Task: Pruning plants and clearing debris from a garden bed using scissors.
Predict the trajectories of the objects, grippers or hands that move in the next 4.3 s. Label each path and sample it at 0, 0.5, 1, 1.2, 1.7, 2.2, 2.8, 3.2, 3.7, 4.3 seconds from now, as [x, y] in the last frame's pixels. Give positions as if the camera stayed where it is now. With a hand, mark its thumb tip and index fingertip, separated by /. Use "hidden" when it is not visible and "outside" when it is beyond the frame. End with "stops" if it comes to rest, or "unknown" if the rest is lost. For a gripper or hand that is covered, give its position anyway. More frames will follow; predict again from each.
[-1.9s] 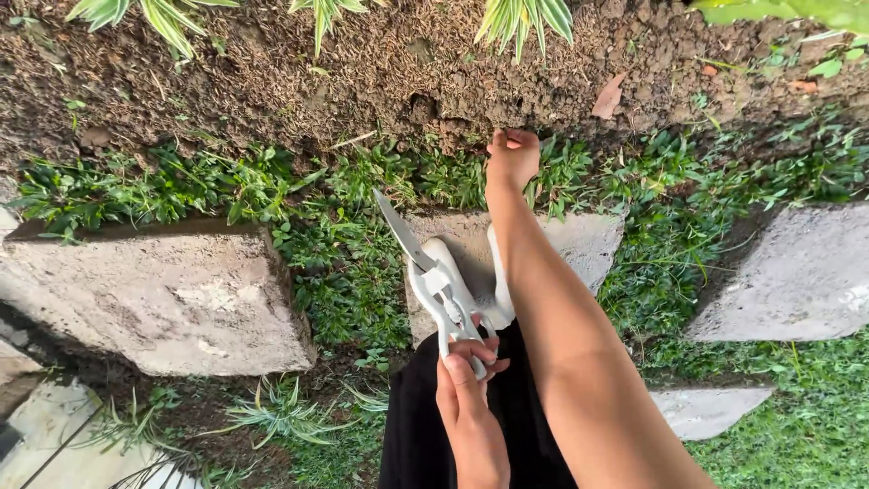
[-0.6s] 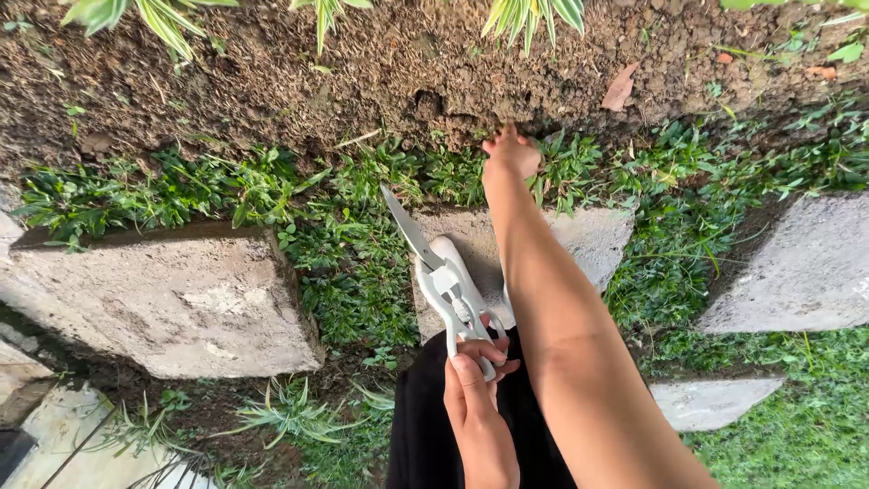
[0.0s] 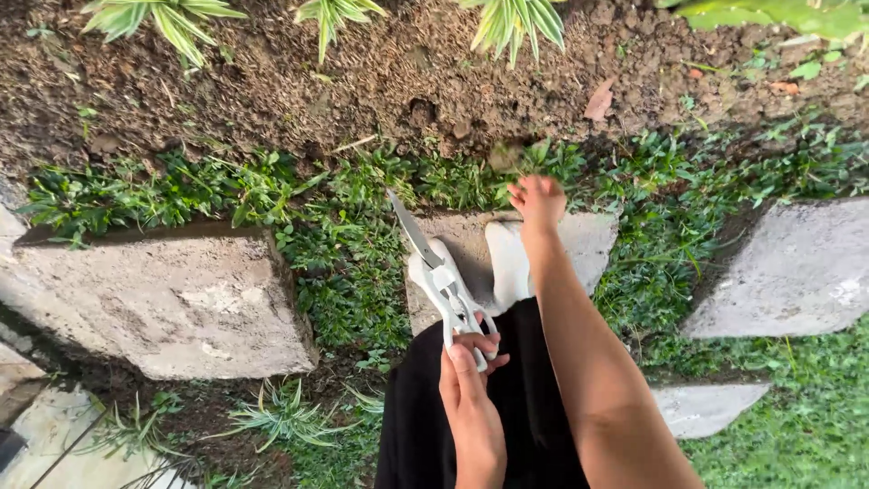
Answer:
white-handled garden scissors: [440, 276] [447, 286] [406, 294] [403, 291] [401, 285] [406, 276] [517, 257] [537, 252] [556, 257] [561, 261]
weed clump with soil: [505, 158] [504, 138] hidden hidden hidden hidden hidden hidden hidden hidden
left hand: [455, 351]/[491, 350] [462, 350]/[496, 352] [440, 364]/[472, 355] [430, 365]/[464, 355] [423, 361]/[462, 358] [434, 351]/[466, 342] [526, 336]/[547, 332] [550, 325]/[566, 322] [565, 330]/[582, 337] [572, 332]/[586, 332]
right hand: [532, 178]/[530, 178] [512, 153]/[520, 156] [411, 201]/[404, 196] [443, 172]/[465, 163] [485, 145]/[501, 141] [487, 136]/[496, 142] [703, 80]/[703, 62] [709, 65]/[691, 74] [633, 146]/[655, 154] [664, 83]/[663, 80]

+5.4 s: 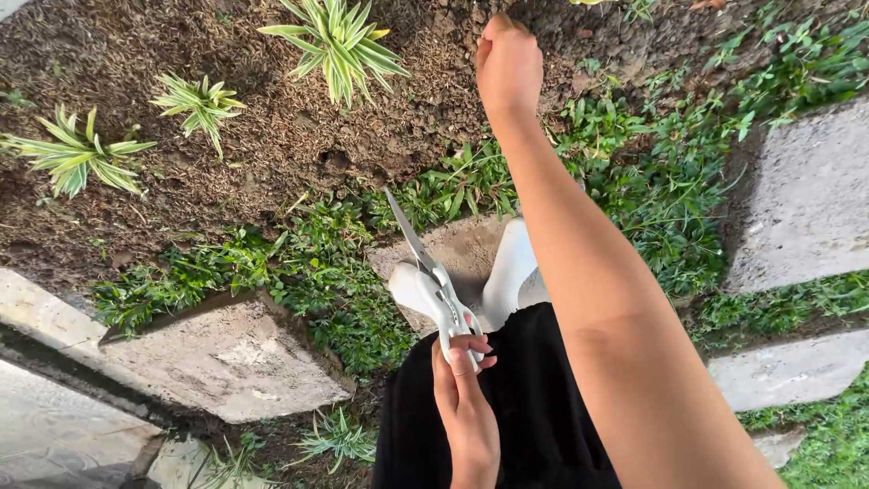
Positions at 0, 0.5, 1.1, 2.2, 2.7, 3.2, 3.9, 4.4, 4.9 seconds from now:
white-handled garden scissors: [437, 278] [450, 276] [466, 273] [458, 267] [460, 271] [470, 270] [482, 268] [514, 405] outside
left hand: [453, 348]/[483, 343] [466, 346]/[496, 342] [480, 345]/[507, 347] [472, 339]/[502, 339] [476, 339]/[505, 338] [483, 337]/[513, 341] [489, 339]/[514, 340] [504, 466]/[517, 466] outside
right hand: [489, 37]/[492, 44] [537, 114]/[536, 113] [607, 87]/[617, 82] outside unknown

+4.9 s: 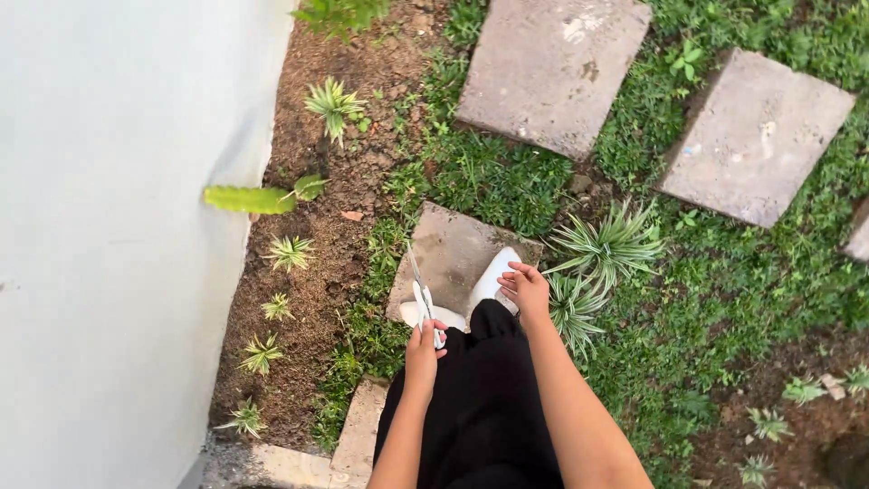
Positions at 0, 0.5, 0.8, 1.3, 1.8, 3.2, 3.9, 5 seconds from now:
white-handled garden scissors: [422, 295] [481, 218] [480, 209] [481, 171] [482, 166] [475, 166] [470, 163] [467, 166]
left hand: [424, 318]/[441, 327] [478, 247]/[491, 259] [478, 223]/[488, 235] [479, 188]/[487, 201] [483, 188]/[491, 199] [477, 186]/[486, 197] [472, 182]/[482, 192] [469, 185]/[478, 195]
right hand: [516, 269]/[509, 261] [535, 249]/[528, 242] [506, 234]/[504, 231] [480, 202]/[483, 203] [477, 194]/[470, 185] [483, 166]/[482, 168] [480, 187]/[480, 189] [475, 182]/[471, 172]

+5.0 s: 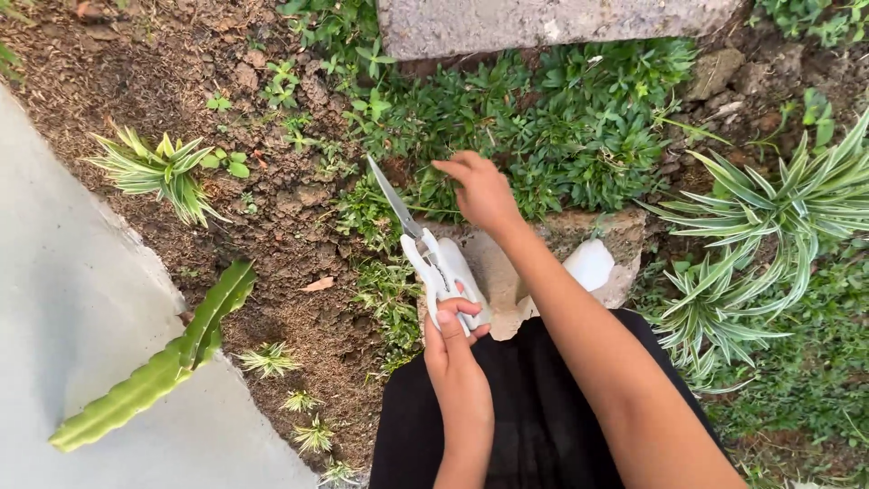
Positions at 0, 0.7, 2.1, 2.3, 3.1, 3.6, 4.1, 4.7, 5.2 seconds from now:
white-handled garden scissors: [424, 247] [462, 243] [534, 233] [530, 232] [529, 232] [530, 240] [692, 342] outside outside
left hand: [441, 312]/[473, 311] [474, 309]/[502, 311] [536, 295]/[554, 301] [528, 295]/[547, 302] [532, 293]/[552, 300] [529, 302]/[547, 306] [674, 418]/[670, 426] outside outside
right hand: [471, 182]/[456, 167] [532, 211]/[540, 214] [581, 175]/[581, 171] [648, 128]/[655, 118] [629, 137]/[630, 142] [617, 164]/[624, 151] [638, 331]/[626, 333] outside outside

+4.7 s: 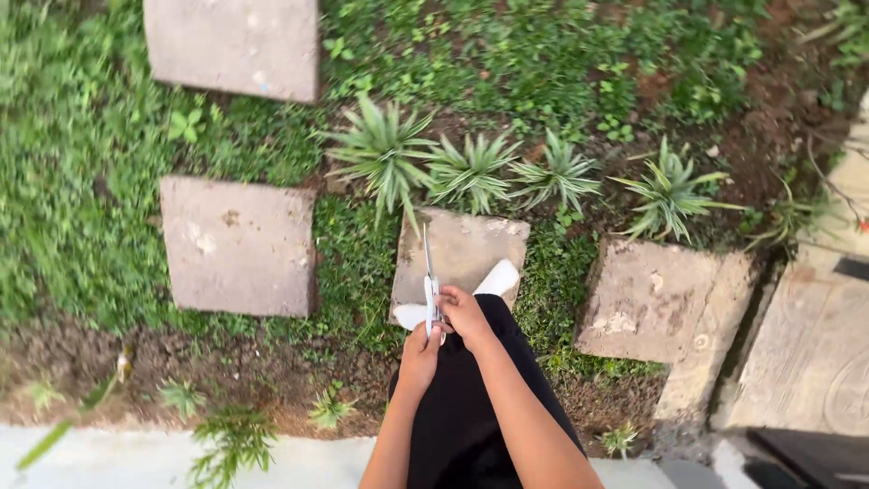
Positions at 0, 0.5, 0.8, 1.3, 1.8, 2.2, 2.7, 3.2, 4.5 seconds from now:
white-handled garden scissors: [430, 283] [514, 250] [478, 242] [450, 204] [457, 197] [458, 200] [467, 207] [471, 193] [464, 168]
left hand: [437, 326]/[445, 328] [518, 293]/[521, 296] [478, 272]/[484, 278] [455, 228]/[461, 232] [461, 222]/[467, 225] [462, 226]/[467, 230] [469, 231]/[474, 235] [474, 225]/[479, 228] [463, 197]/[468, 201]
right hand: [438, 297]/[435, 292] [508, 274]/[507, 266] [488, 257]/[481, 255] [464, 209]/[466, 206] [473, 214]/[473, 216] [477, 207]/[481, 206] [460, 200]/[464, 211] [454, 201]/[455, 206] [448, 200]/[448, 206]

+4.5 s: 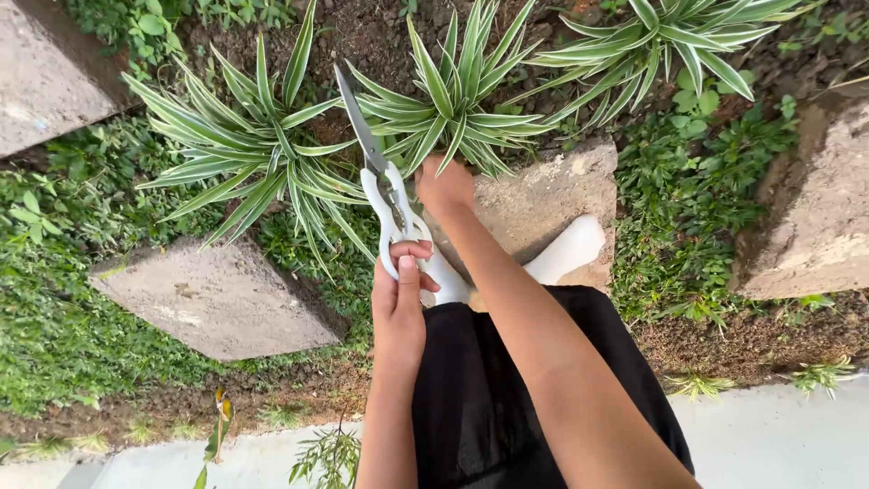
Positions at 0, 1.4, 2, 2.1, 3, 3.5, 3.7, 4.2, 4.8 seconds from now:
white-handled garden scissors: [382, 178] [428, 223] [464, 216] [478, 215] [520, 196] [520, 195] [521, 193] [524, 189] [553, 198]
round-leafed green weed sprig: [699, 95] [699, 95] [699, 95] [699, 95] [699, 95] [716, 91] [723, 89] [721, 86] [724, 93]
left hand: [405, 258]/[424, 255] [452, 304]/[466, 299] [481, 294]/[495, 291] [490, 293]/[504, 290] [529, 282]/[541, 283] [529, 282]/[541, 280] [531, 279]/[543, 281] [533, 279]/[545, 279] [556, 285]/[565, 288]
right hand: [423, 170]/[430, 177] [527, 136]/[522, 142] [588, 160]/[579, 152] [685, 124]/[675, 113] [751, 106]/[740, 98] [693, 98]/[712, 94] [686, 105]/[690, 111] [706, 102]/[699, 107] [662, 127]/[688, 127]

